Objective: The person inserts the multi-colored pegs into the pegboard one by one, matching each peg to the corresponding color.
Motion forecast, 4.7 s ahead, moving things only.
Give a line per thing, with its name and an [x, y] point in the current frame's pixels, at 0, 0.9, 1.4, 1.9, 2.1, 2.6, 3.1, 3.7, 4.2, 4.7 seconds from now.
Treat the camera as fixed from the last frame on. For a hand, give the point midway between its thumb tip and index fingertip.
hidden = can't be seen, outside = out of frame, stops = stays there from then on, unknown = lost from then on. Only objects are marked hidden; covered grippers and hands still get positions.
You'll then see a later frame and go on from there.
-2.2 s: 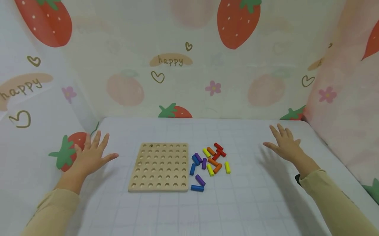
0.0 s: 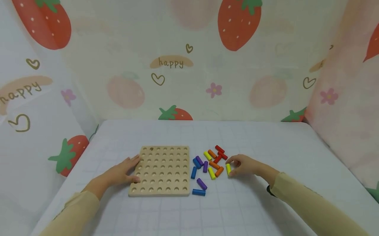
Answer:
yellow peg: [229, 170] [229, 164] [223, 153] [212, 145] [206, 144] [198, 144] [190, 145] [187, 145] stops
right hand: [222, 166] [224, 158] [217, 147] [209, 141] [204, 139] [195, 139] [189, 140] [185, 140] stops

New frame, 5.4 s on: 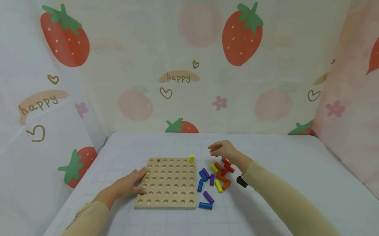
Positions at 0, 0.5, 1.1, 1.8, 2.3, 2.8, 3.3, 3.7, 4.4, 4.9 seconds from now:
yellow peg: [214, 168] [214, 168] [214, 168] [213, 166] [214, 163] [211, 152] [203, 148] [194, 148] [187, 151] [184, 155]
right hand: [206, 148] [210, 156] [208, 163] [207, 164] [207, 160] [205, 147] [198, 143] [192, 143] [185, 147] [183, 150]

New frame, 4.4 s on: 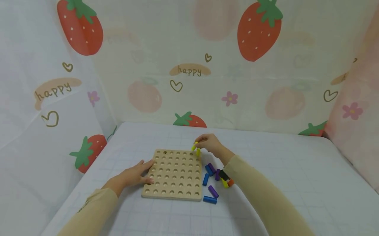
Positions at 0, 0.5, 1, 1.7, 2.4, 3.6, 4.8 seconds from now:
right hand: [192, 142] [190, 144] [190, 146] [193, 143] [208, 144] [218, 167] [218, 176]

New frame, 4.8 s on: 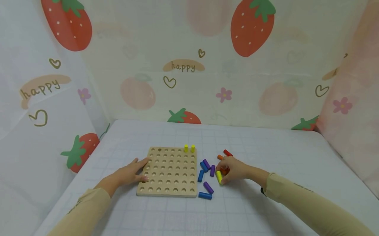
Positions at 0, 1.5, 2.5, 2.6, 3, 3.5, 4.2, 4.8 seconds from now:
yellow peg: [220, 177] [220, 163] [206, 147] [204, 146] [198, 142] [192, 139] [186, 139] [182, 143]
right hand: [213, 173] [214, 156] [202, 141] [201, 140] [195, 136] [191, 135] [184, 134] [181, 138]

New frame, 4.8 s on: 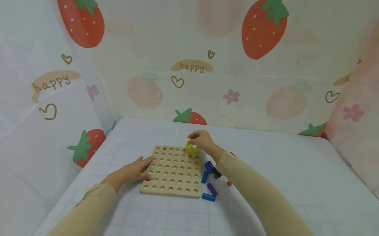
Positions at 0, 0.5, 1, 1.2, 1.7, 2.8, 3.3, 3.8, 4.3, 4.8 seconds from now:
right hand: [186, 138] [185, 140] [183, 142] [183, 142] [185, 140] [207, 144] [213, 151] [215, 157] [213, 164] [212, 168]

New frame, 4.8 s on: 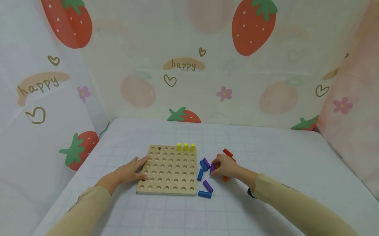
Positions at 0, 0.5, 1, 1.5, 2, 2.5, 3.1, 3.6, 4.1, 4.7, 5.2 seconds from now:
purple peg: [212, 169] [212, 168] [212, 165] [207, 153] [201, 149] [196, 150] [195, 151] stops
right hand: [207, 165] [207, 163] [207, 160] [203, 147] [198, 144] [195, 146] [193, 147] [191, 146] [191, 146] [195, 146] [200, 155]

